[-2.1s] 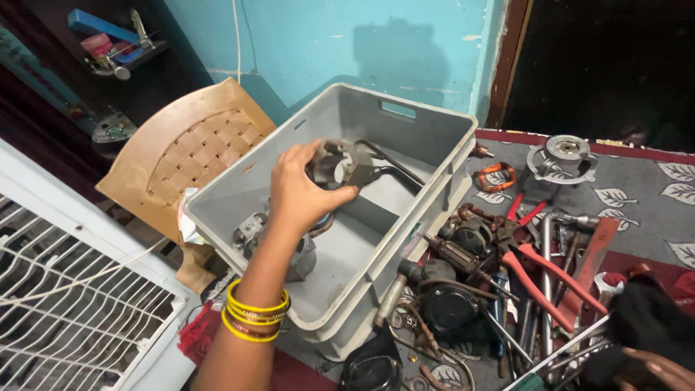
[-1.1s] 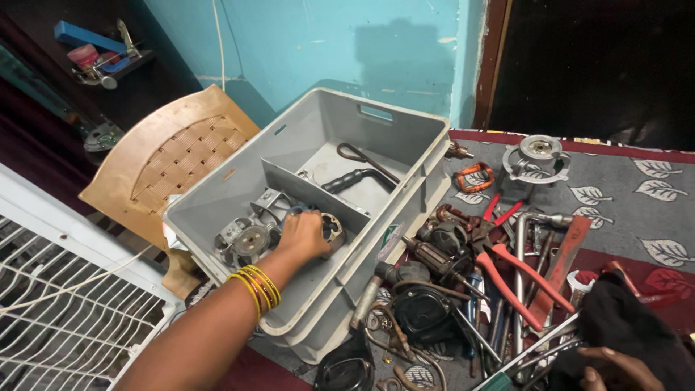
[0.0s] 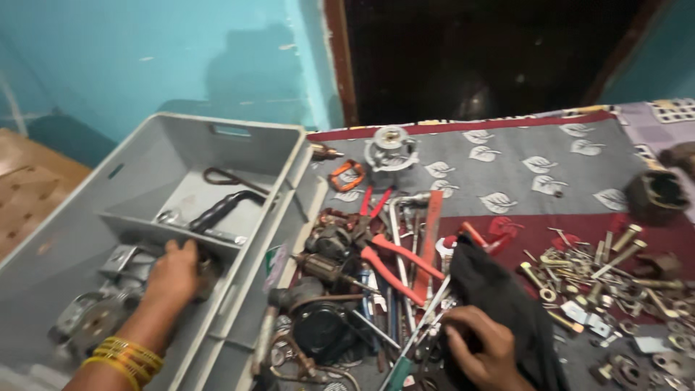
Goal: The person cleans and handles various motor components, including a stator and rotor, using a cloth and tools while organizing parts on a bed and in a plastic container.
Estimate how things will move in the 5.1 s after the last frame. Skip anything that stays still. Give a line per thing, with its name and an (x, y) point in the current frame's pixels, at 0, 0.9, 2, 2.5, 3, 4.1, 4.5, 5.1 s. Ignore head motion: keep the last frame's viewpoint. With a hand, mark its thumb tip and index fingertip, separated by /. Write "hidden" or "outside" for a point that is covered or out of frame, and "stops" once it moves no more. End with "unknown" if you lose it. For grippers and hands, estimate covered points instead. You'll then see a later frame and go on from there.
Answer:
olive stator core with yellow-edged face: (656, 198) (656, 198) (648, 193) (485, 265) (408, 307) (430, 319) (439, 324) (397, 315)
black cloth: (502, 310) (492, 331) (503, 340) (503, 340) (503, 340) (436, 327) (484, 319) (454, 318)
left hand: (203, 282)/(192, 249) outside/(481, 389) outside/(497, 381) (474, 364)/(460, 312) (370, 307)/(395, 282) (404, 330)/(403, 302) (442, 344)/(436, 293) (379, 313)/(397, 290)
right hand: (451, 327)/(449, 315) (516, 288)/(515, 279) (630, 193)/(681, 177) (503, 273)/(518, 226) (414, 342)/(432, 277) (430, 350)/(419, 338) (482, 290)/(475, 271) (447, 315)/(438, 288)

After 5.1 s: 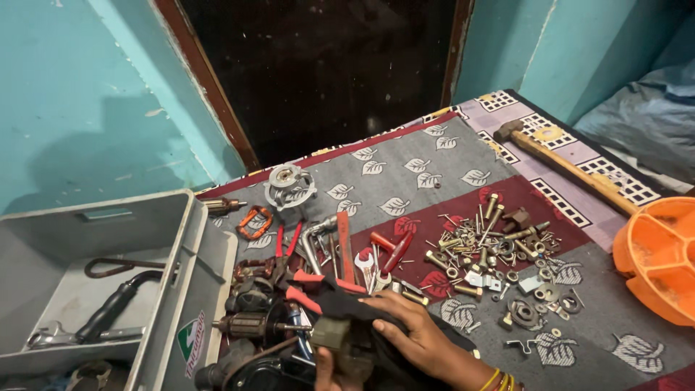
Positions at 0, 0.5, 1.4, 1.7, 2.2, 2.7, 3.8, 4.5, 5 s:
olive stator core with yellow-edged face: (342, 343) (336, 356) (330, 334) (348, 344) (342, 340) (348, 342) (330, 344) (346, 349) (323, 340)
black cloth: (386, 326) (382, 329) (371, 339) (417, 331) (396, 361) (407, 357) (391, 349) (403, 350) (396, 308)
left hand: (324, 349)/(336, 318) (291, 347)/(325, 317) (306, 341)/(337, 314) (311, 341)/(342, 316) (321, 342)/(344, 319) (333, 343)/(344, 320) (318, 353)/(324, 320) (346, 358)/(333, 322) (291, 351)/(316, 319)
right hand: (377, 326)/(363, 304) (379, 337)/(363, 306) (393, 377)/(360, 346) (433, 348)/(392, 305) (408, 372)/(379, 343) (387, 355)/(373, 330) (391, 358)/(369, 330) (394, 361)/(370, 341) (416, 318)/(387, 303)

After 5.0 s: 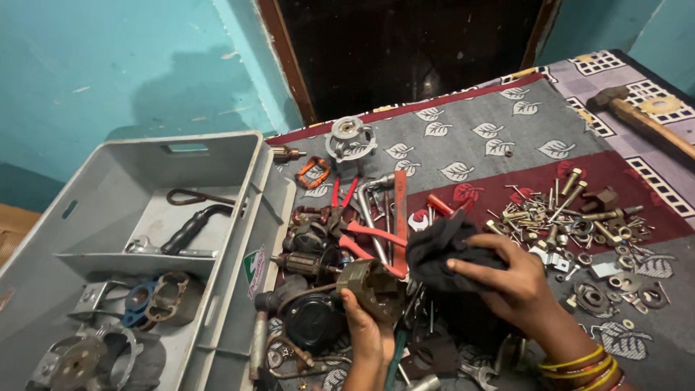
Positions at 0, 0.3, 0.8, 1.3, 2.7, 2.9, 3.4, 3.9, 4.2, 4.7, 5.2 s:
olive stator core with yellow-edged face: (372, 291) (376, 294) (378, 297) (373, 296) (362, 287) (393, 279) (433, 278) (414, 304) (400, 293) stops
black cloth: (456, 272) (435, 317) (445, 294) (454, 284) (423, 307) (441, 288) (459, 321) (457, 285) (457, 321) (439, 315) (442, 322)
left hand: (342, 294)/(367, 271) (354, 300)/(367, 272) (362, 304)/(365, 270) (353, 304)/(361, 273) (356, 298)/(378, 276) (372, 304)/(379, 272) (430, 313)/(385, 260) (442, 318)/(389, 265) (427, 305)/(380, 265) (428, 317)/(392, 269) (417, 306)/(381, 266)
right hand: (477, 284)/(449, 264) (458, 339)/(422, 307) (457, 307)/(436, 265) (455, 297)/(443, 263) (413, 339)/(414, 289) (423, 303)/(435, 257) (455, 267)/(432, 268) (455, 264)/(455, 242) (462, 312)/(450, 274) (443, 314)/(440, 283) (453, 309)/(448, 289)

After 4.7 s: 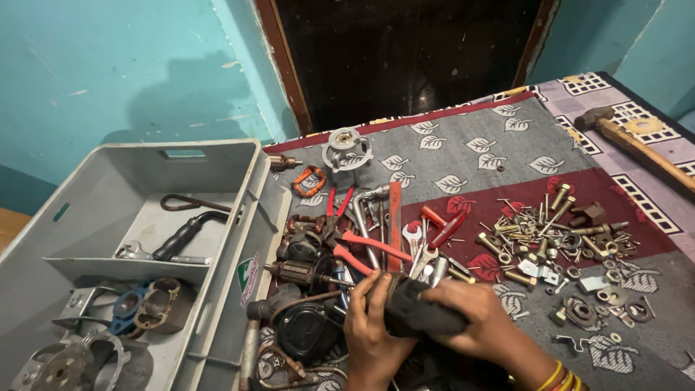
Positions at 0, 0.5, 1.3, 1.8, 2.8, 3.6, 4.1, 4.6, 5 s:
olive stator core with yellow-edged face: (393, 299) (394, 299) (374, 310) (99, 329) (155, 287) (160, 283) (185, 289) (203, 296) (204, 300)
black cloth: (432, 320) (435, 327) (450, 285) (447, 258) (435, 238) (438, 243) stops
left hand: (421, 323)/(387, 274) (410, 311)/(376, 270) (406, 342)/(348, 285) outside/(33, 299) (148, 324)/(132, 272) (170, 297)/(125, 290) (177, 318)/(161, 278) (197, 323)/(179, 287) (203, 324)/(178, 284)
right hand: (436, 319)/(433, 288) (446, 314)/(441, 294) (448, 261)/(462, 229) (451, 252)/(459, 225) (432, 238)/(443, 218) (437, 239)/(448, 222) stops

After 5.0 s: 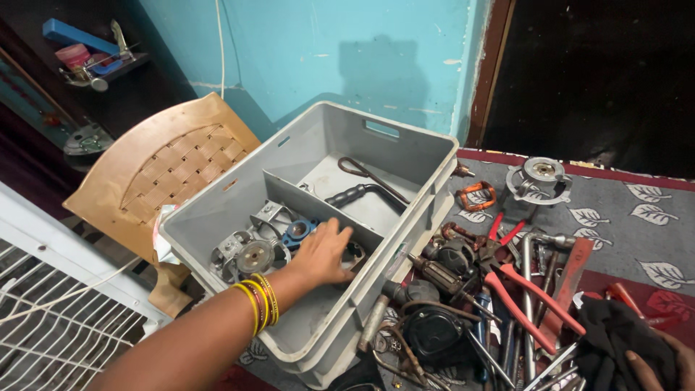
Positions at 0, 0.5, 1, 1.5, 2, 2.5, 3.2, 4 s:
black cloth: (621, 345) (621, 345) (619, 348) (614, 349) (619, 352) (630, 371) outside outside
left hand: (352, 278)/(347, 235) (339, 278)/(361, 265) (346, 273)/(351, 272) (316, 254)/(325, 218) (304, 258)/(304, 244) (315, 263)/(312, 242) (479, 355)/(465, 310) (506, 315)/(489, 284)
right hand: (622, 342)/(648, 332) (624, 343)/(652, 331) (626, 352)/(651, 335) (624, 358)/(646, 334) (628, 356)/(647, 330) (641, 366)/(665, 341) (662, 379)/(688, 355) (632, 360)/(654, 336)

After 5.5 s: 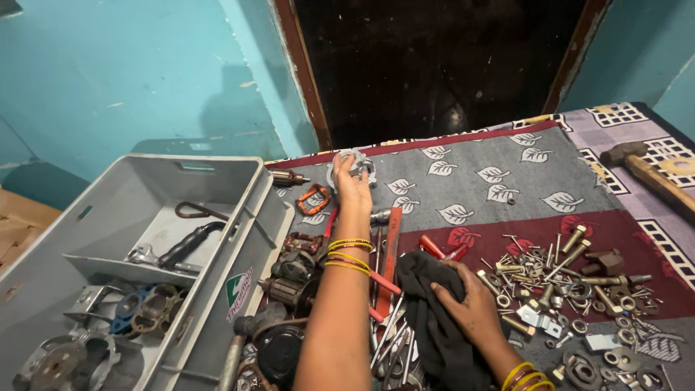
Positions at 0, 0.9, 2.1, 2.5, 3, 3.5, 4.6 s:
black cloth: (437, 315) (458, 303) (399, 312) (406, 311) (411, 313) (436, 317) (416, 300)
silver round motor end bracket: (352, 172) (358, 255) (362, 275) (367, 273) (369, 282) (375, 289) (385, 324)
left hand: (350, 159)/(339, 153) (358, 284)/(302, 254) (343, 299)/(338, 271) (361, 303)/(354, 272) (356, 303)/(350, 272) (348, 300)/(342, 271) (359, 308)/(358, 286)
right hand: (436, 287)/(445, 263) (479, 278)/(500, 258) (394, 343)/(366, 332) (400, 341)/(373, 327) (411, 330)/(383, 313) (448, 308)/(425, 278) (423, 334)/(397, 318)

